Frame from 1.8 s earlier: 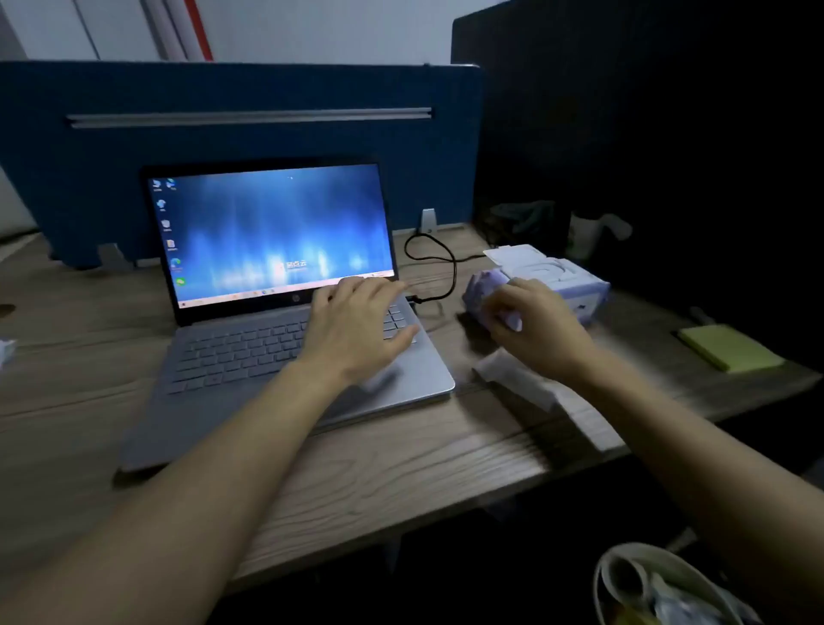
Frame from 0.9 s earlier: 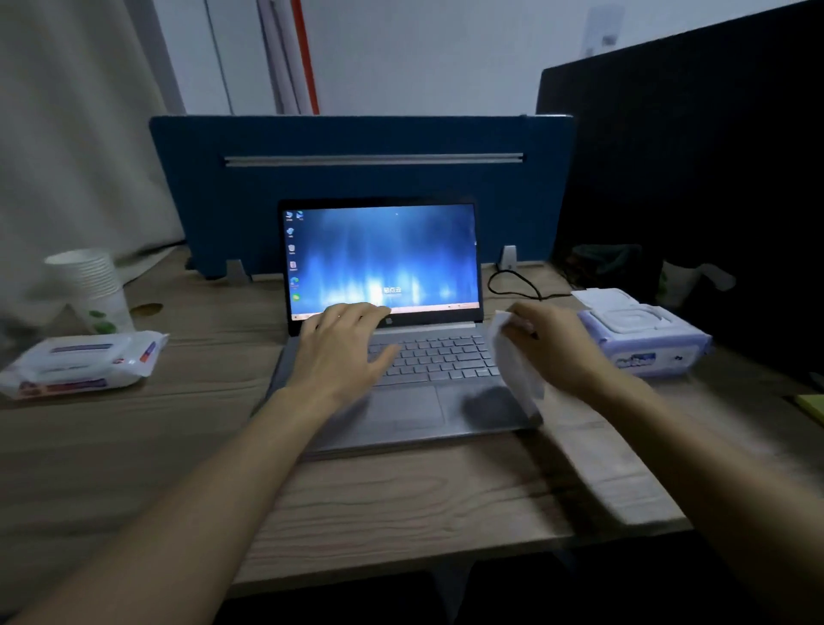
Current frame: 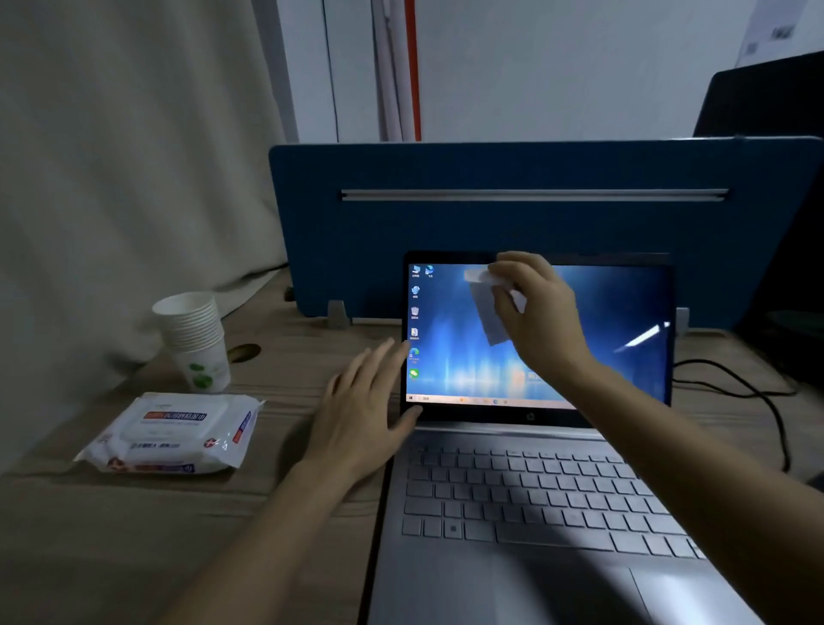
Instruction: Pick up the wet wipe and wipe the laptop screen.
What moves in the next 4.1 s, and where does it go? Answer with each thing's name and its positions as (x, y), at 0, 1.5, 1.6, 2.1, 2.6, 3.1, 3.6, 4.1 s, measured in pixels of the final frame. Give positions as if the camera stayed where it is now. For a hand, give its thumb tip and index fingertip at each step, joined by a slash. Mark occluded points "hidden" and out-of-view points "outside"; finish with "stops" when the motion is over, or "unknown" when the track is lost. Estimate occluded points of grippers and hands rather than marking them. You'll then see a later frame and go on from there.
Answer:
white wet wipe: (491, 303) (452, 299) (466, 278) (470, 283) (493, 285) (493, 281) (488, 296) (491, 295)
left hand: (415, 406)/(401, 342) (412, 421)/(386, 350) (416, 422)/(391, 351) (431, 429)/(411, 357) (462, 460)/(439, 379) (526, 572)/(492, 433) (510, 543)/(475, 419) (460, 470)/(428, 381)
right hand: (505, 289)/(492, 272) (465, 346)/(454, 305) (470, 327)/(465, 284) (478, 331)/(469, 289) (501, 336)/(491, 292) (494, 332)/(489, 285) (492, 347)/(486, 300) (500, 346)/(490, 300)

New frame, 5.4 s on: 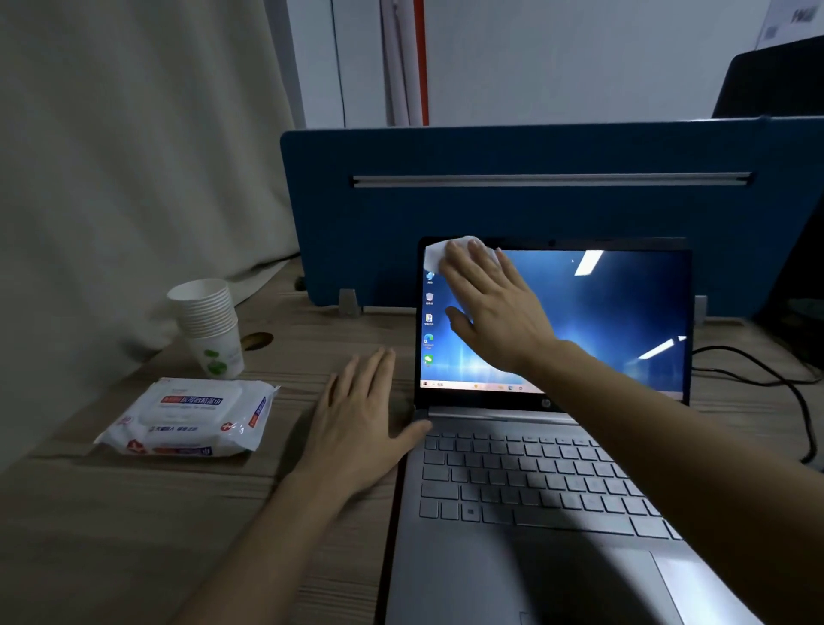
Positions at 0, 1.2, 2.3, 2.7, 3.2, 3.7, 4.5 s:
white wet wipe: (449, 255) (431, 338) (443, 368) (457, 365) (478, 342) (479, 330) (499, 336)
left hand: (427, 419)/(387, 344) (431, 421)/(388, 346) (424, 428)/(407, 386) (431, 422)/(413, 371) (431, 383)/(421, 344) (419, 379)/(421, 347) (427, 387)/(425, 346)
right hand: (452, 310)/(450, 263) (442, 386)/(431, 345) (468, 403)/(447, 375) (480, 401)/(461, 370) (489, 379)/(476, 346) (486, 374)/(475, 338) (512, 381)/(500, 342)

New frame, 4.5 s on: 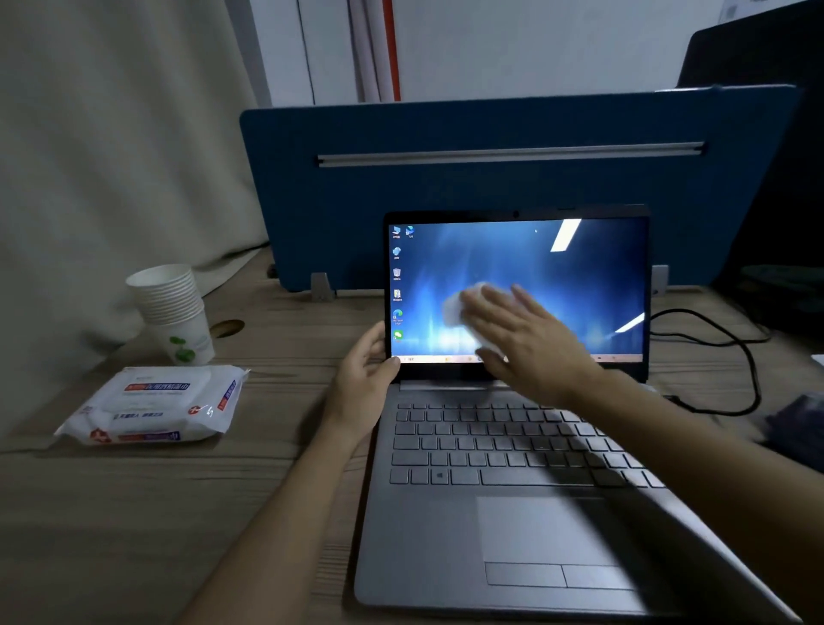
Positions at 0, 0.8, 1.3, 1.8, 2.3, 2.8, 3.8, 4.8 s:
white wet wipe: (466, 308) (443, 336) (470, 303) (456, 331) (447, 321) (475, 284) (459, 262) (482, 280)
left hand: (397, 361)/(394, 322) (395, 368)/(387, 322) (395, 366)/(383, 321) (395, 366)/(385, 320) (395, 368)/(386, 321) (399, 367)/(388, 319) (406, 354)/(389, 304) (408, 360)/(388, 306)
right hand: (480, 351)/(468, 315) (469, 374)/(451, 340) (480, 344)/(480, 314) (474, 366)/(460, 318) (463, 362)/(454, 307) (481, 340)/(483, 286) (463, 315)/(465, 263) (489, 333)/(488, 282)

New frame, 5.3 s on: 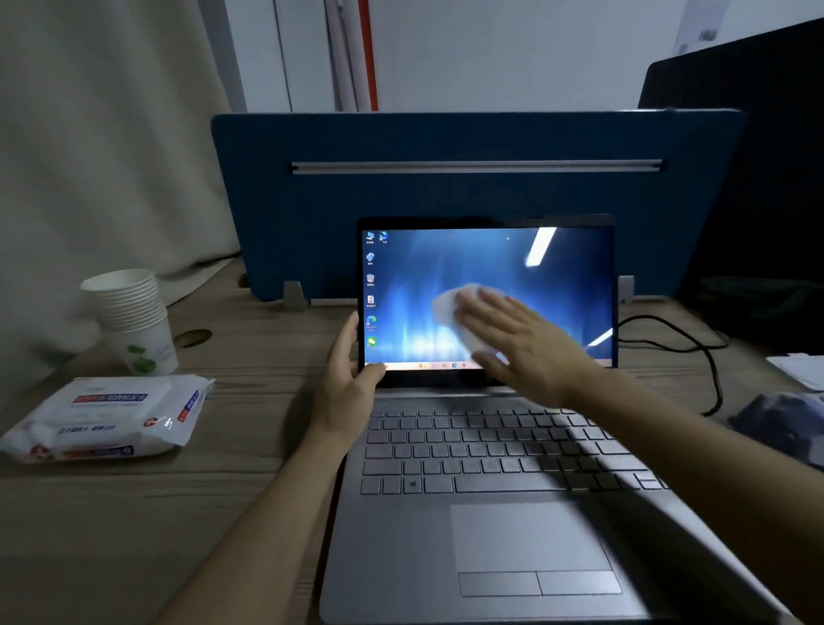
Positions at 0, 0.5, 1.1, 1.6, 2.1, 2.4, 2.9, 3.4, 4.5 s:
white wet wipe: (457, 311) (454, 333) (498, 326) (509, 322) (530, 316) (529, 321) (517, 305) (530, 272) (559, 230)
right hand: (473, 350)/(461, 307) (478, 369)/(461, 328) (513, 363)/(500, 323) (522, 355)/(511, 316) (533, 358)/(527, 313) (536, 363)/(525, 321) (519, 351)/(511, 308) (527, 322)/(525, 277) (544, 269)/(555, 230)

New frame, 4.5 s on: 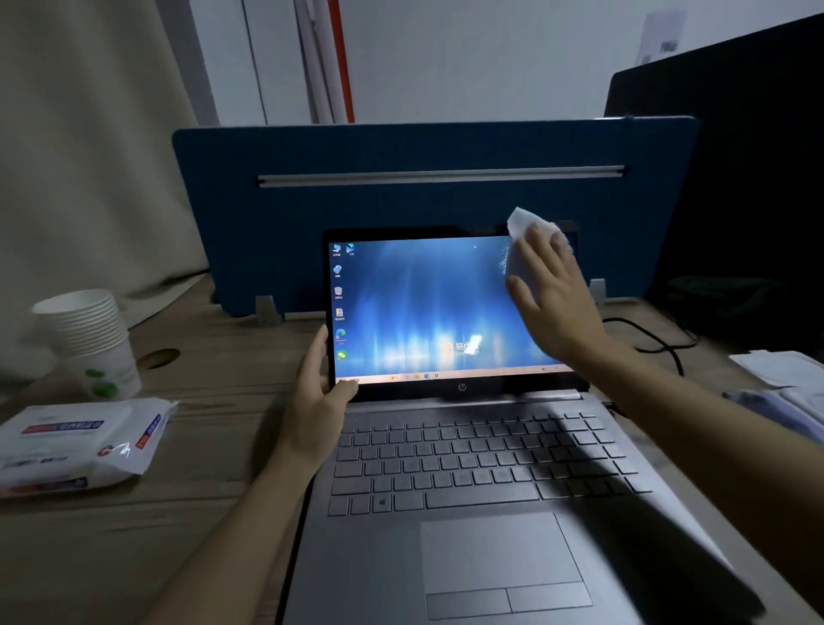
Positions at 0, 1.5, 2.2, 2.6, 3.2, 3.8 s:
white wet wipe: (525, 237) (536, 238) (550, 259) (555, 329) (555, 378) (454, 384)
left hand: (353, 383)/(332, 322) (355, 383)/(333, 322) (352, 383)/(333, 325) (352, 384)/(334, 324) (349, 383)/(332, 324) (337, 364)/(333, 326)
right hand: (512, 276)/(521, 237) (512, 291)/(534, 244) (530, 303)/(545, 261) (562, 364)/(547, 328) (570, 392)/(561, 389) (479, 394)/(467, 393)

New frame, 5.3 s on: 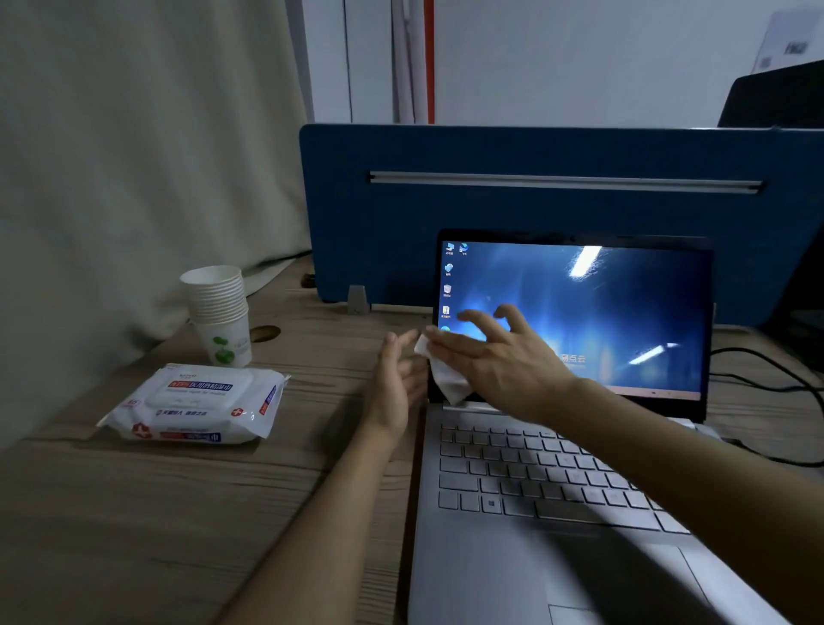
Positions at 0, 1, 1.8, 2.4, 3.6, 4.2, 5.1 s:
white wet wipe: (443, 370) (444, 320) (480, 274) (514, 277) (585, 276) (595, 280) (653, 282)
left hand: (394, 334)/(427, 332) (400, 337)/(439, 337) (405, 341)/(440, 339) (433, 346)/(438, 328) (519, 267)/(509, 221) (521, 260)/(513, 226) (534, 255)/(526, 226)
right hand: (476, 368)/(437, 340) (477, 322)/(428, 289) (520, 288)/(480, 235) (552, 292)/(512, 237) (619, 296)/(592, 231) (631, 301)/(605, 238) (683, 308)/(675, 241)

